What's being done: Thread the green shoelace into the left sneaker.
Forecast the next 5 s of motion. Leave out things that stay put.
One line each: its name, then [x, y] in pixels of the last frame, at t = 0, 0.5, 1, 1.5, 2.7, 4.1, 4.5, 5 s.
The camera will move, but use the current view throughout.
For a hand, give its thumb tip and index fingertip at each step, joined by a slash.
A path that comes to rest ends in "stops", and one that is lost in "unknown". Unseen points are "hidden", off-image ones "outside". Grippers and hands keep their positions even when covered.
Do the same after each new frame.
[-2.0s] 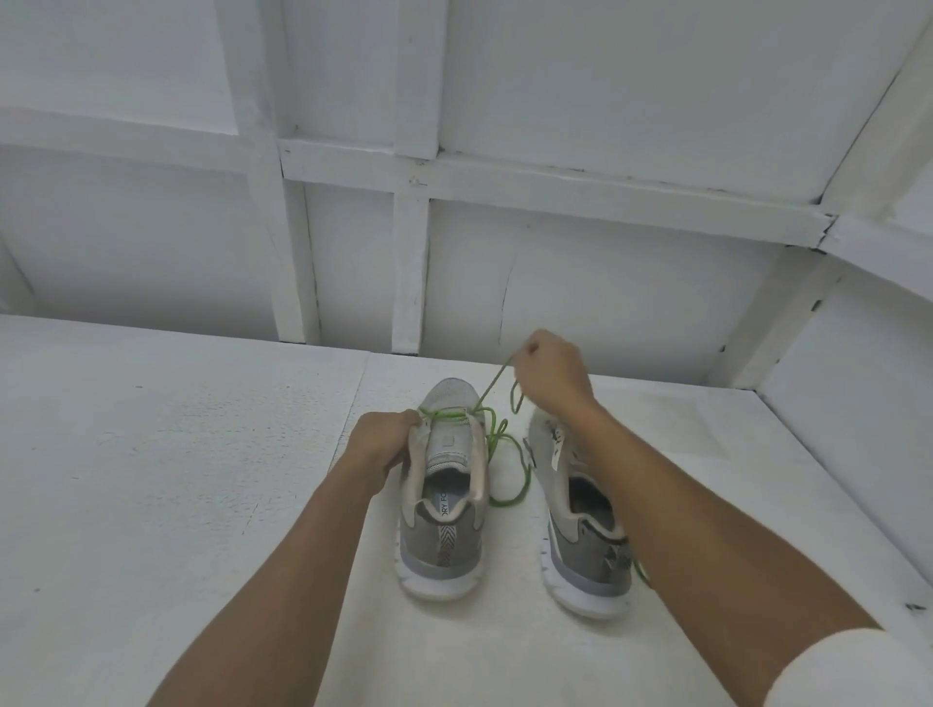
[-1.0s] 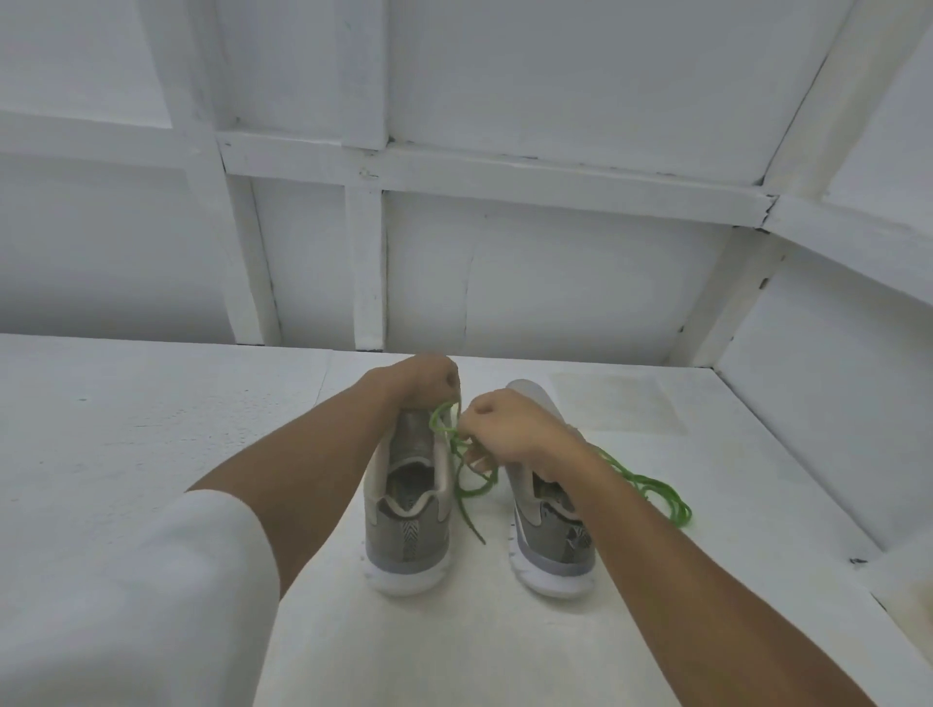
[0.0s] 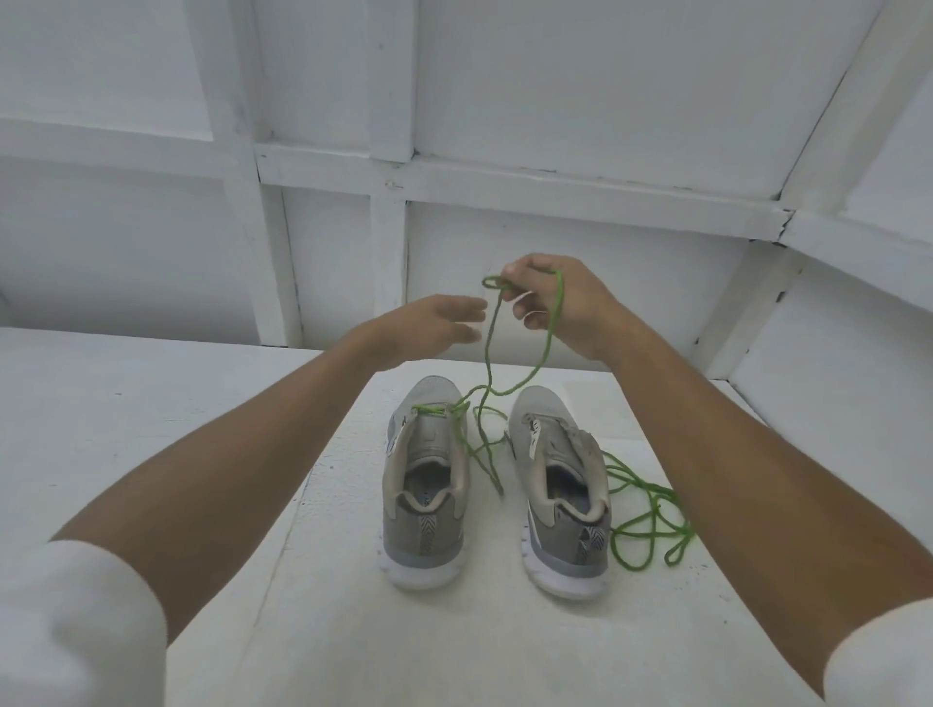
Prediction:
green shoelace: [490, 382] [502, 382] [498, 403] [477, 421] [484, 461] [418, 416] [482, 485] [422, 411]
left hand: [478, 334]/[487, 307] [386, 297]/[399, 305] [350, 318]/[353, 332] [421, 307]/[407, 317] [413, 414]/[403, 418] [401, 417]/[405, 418] [406, 408]/[409, 414] [301, 333]/[308, 318]
right hand: [504, 270]/[501, 284] [551, 276]/[544, 284] [524, 315]/[520, 323] [510, 405]/[479, 399] [436, 402]/[430, 409] [425, 423]/[421, 418] [419, 411]/[417, 411] [444, 440]/[460, 444]

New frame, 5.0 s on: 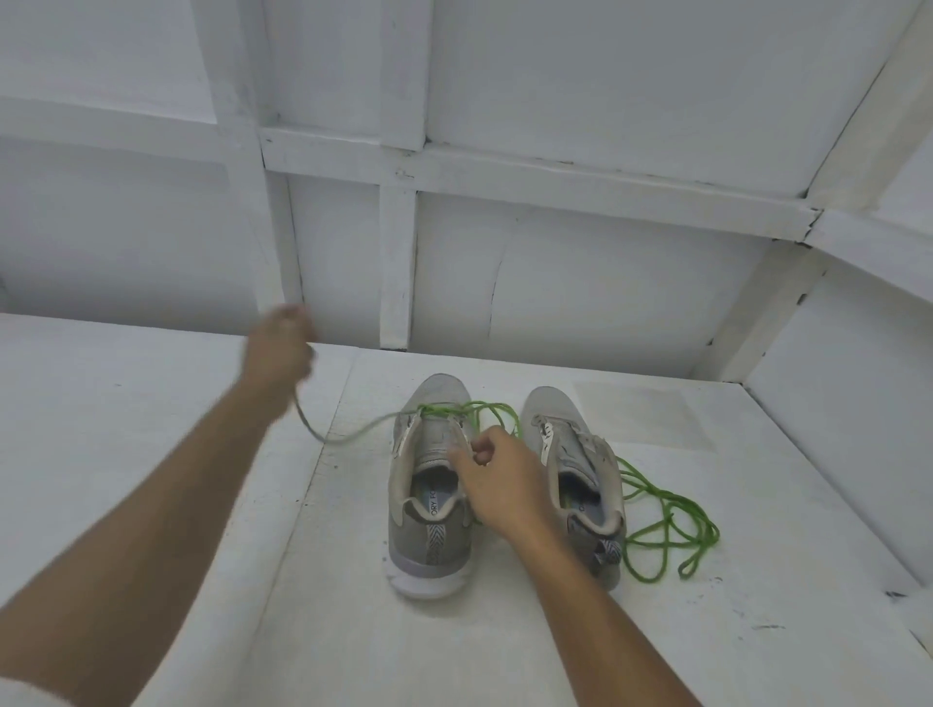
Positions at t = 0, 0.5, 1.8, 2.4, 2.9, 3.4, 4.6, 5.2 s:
green shoelace: [430, 411] [427, 409] [429, 410] [451, 411] [457, 415] [458, 414] [468, 411] [458, 413]
left hand: [306, 328]/[313, 313] [289, 323]/[280, 307] [366, 353]/[360, 360] [441, 400]/[448, 403] [446, 414]/[452, 413] [447, 416]/[454, 414] [429, 417]/[420, 419] [398, 414]/[410, 421]
right hand: [453, 443]/[470, 448] [454, 445]/[468, 452] [454, 446]/[469, 450] [449, 421]/[457, 434] [471, 433]/[465, 436] [481, 436]/[468, 436] [548, 311]/[541, 305] [478, 395]/[475, 393]

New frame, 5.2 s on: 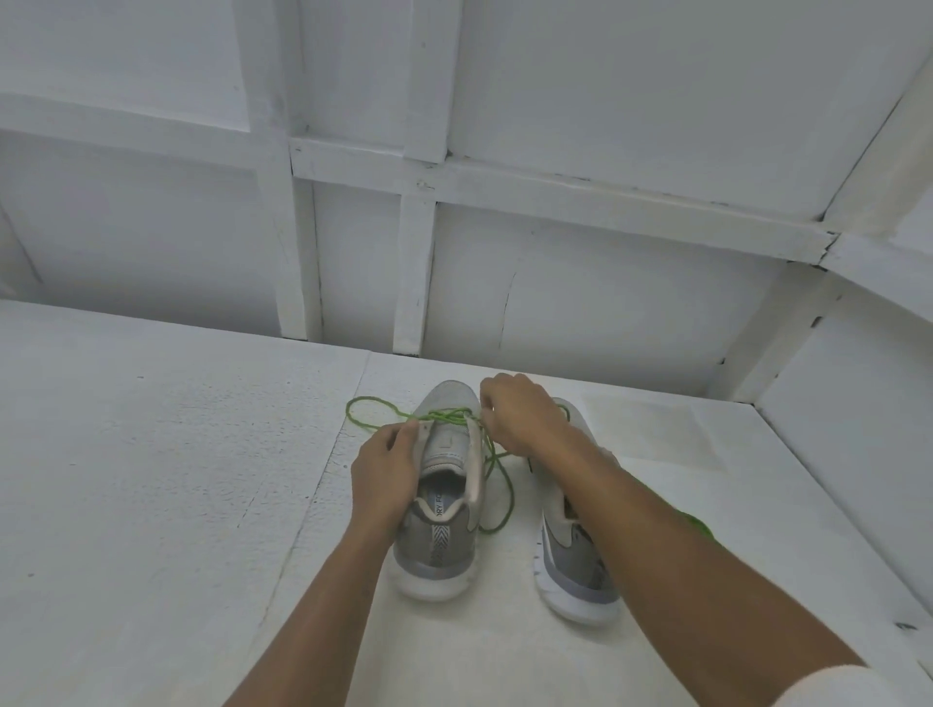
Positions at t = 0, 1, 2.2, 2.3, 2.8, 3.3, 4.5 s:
green shoelace: [466, 420] [475, 421] [499, 424] [503, 430] [502, 426] [497, 416] [497, 434]
left hand: [409, 417]/[420, 425] [405, 421]/[419, 426] [477, 419]/[468, 419] [475, 423]/[468, 421] [516, 341]/[509, 353] [542, 369]/[530, 373] [443, 418]/[431, 419]
right hand: [487, 403]/[485, 401] [494, 395]/[495, 400] [525, 384]/[521, 396] [526, 390]/[525, 405] [526, 384]/[529, 359] [549, 339]/[533, 347] [479, 342]/[476, 347]

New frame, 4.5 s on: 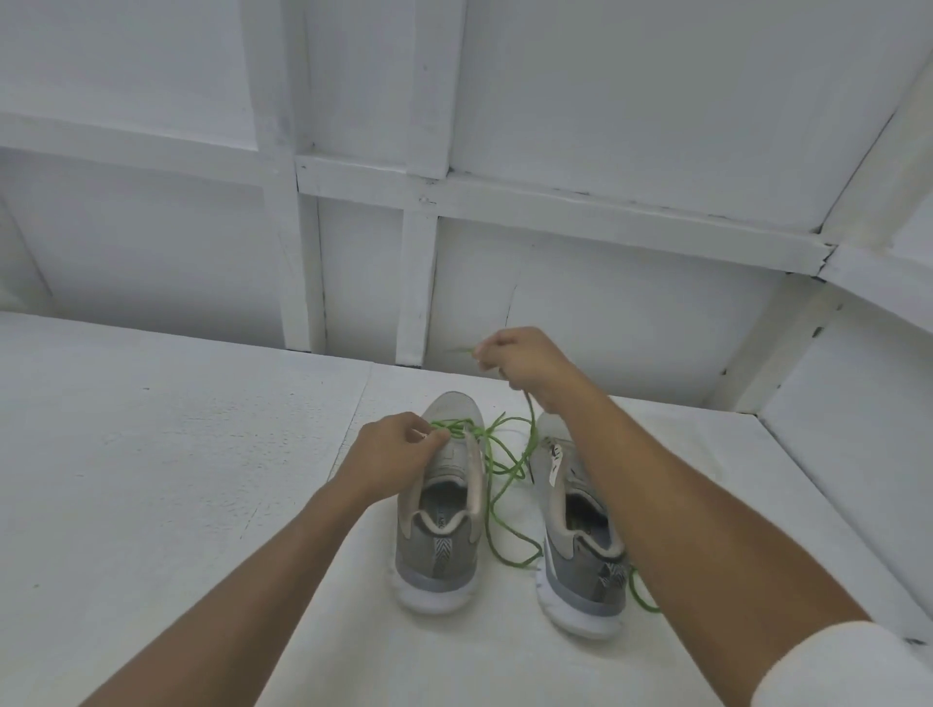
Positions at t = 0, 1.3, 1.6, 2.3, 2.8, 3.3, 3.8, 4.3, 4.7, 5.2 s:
green shoelace: [499, 445] [439, 430] [439, 430] [434, 429] [436, 425] [464, 433] [456, 429] [452, 428] [451, 428] [462, 426]
left hand: [445, 429]/[433, 429] [401, 431]/[435, 445] [400, 433]/[435, 445] [408, 434]/[434, 451] [391, 405]/[394, 406] [417, 435]/[424, 441] [391, 393]/[396, 364] [356, 380]/[361, 392] [373, 379]/[380, 381] [457, 416]/[464, 419]
right hand: [481, 353]/[477, 358] [450, 428]/[446, 428] [448, 428]/[445, 430] [444, 430]/[439, 434] [458, 422]/[464, 409] [465, 466]/[480, 474] [465, 467]/[479, 472] [466, 466]/[480, 474] [464, 462]/[478, 463] [470, 432]/[470, 452]

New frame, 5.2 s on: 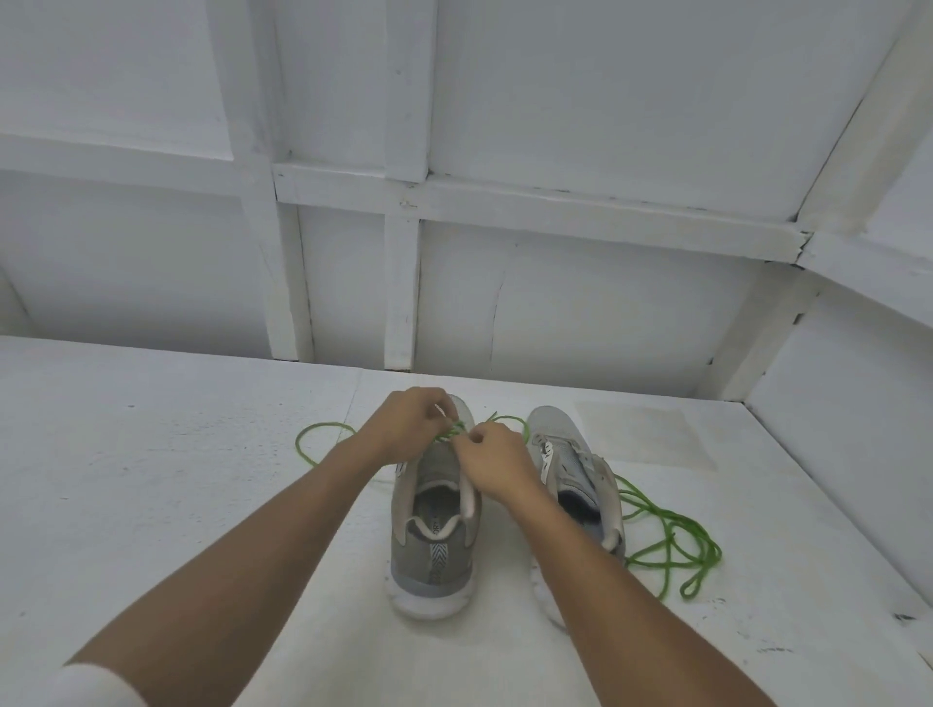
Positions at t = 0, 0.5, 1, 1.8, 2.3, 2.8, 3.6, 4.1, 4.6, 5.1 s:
green shoelace: [452, 429] [460, 430] [455, 430] [488, 423] [488, 422] [492, 421] [441, 433] [478, 432] [483, 425] [462, 437]
left hand: [447, 419]/[454, 421] [446, 430]/[453, 434] [446, 427]/[449, 419] [455, 436]/[465, 441] [463, 437]/[469, 441] [465, 439]/[478, 432] [428, 448]/[415, 441] [417, 440]/[422, 433] [415, 438]/[420, 431] [410, 436]/[418, 430]
right hand: [460, 434]/[461, 454] [477, 455]/[466, 455] [479, 455]/[469, 457] [482, 459]/[469, 457] [479, 459]/[467, 458] [480, 457]/[465, 454] [476, 430]/[466, 436] [520, 333]/[511, 334] [596, 287]/[600, 284] [479, 420]/[477, 425]

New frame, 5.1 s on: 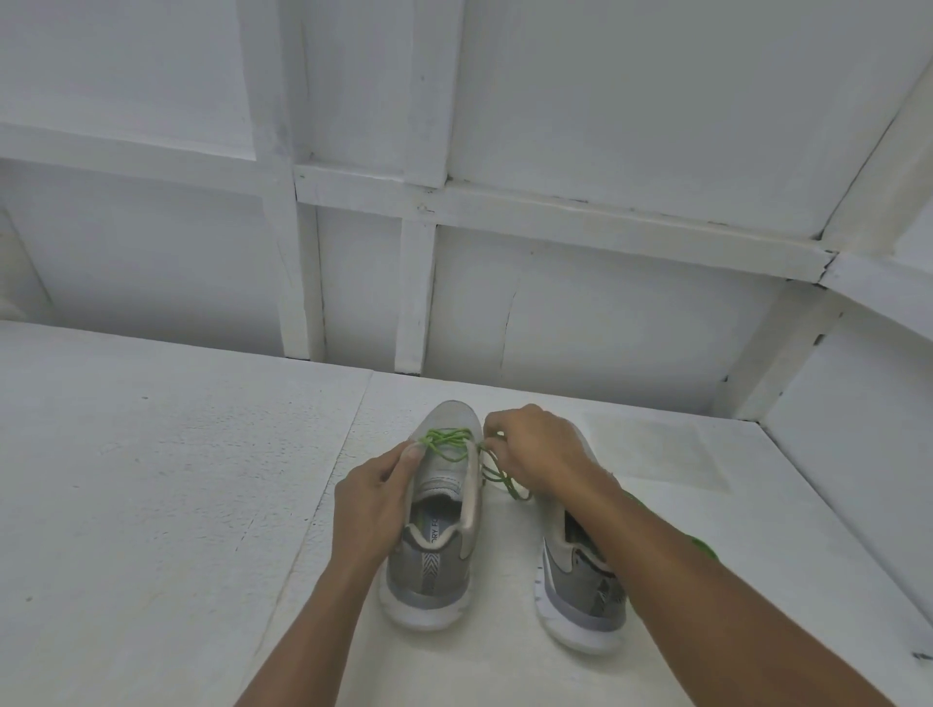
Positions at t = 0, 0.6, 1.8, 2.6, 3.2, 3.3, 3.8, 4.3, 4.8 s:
green shoelace: [469, 445] [487, 445] [496, 466] [475, 434] [469, 440] [468, 441] [460, 437] [485, 437] [485, 446]
left hand: [418, 442]/[426, 436] [416, 440]/[430, 447] [508, 445]/[493, 429] [262, 388]/[263, 382] [309, 414]/[336, 419] [366, 410]/[391, 404] [452, 363]/[440, 358] [431, 351]/[435, 358] [453, 369]/[436, 360]
right hand: [487, 429]/[485, 434] [500, 434]/[497, 445] [484, 388]/[487, 388] [567, 408]/[547, 414] [536, 406]/[526, 413] [510, 408]/[503, 405] [454, 414]/[456, 407] [494, 344]/[486, 348] [459, 383]/[454, 391]

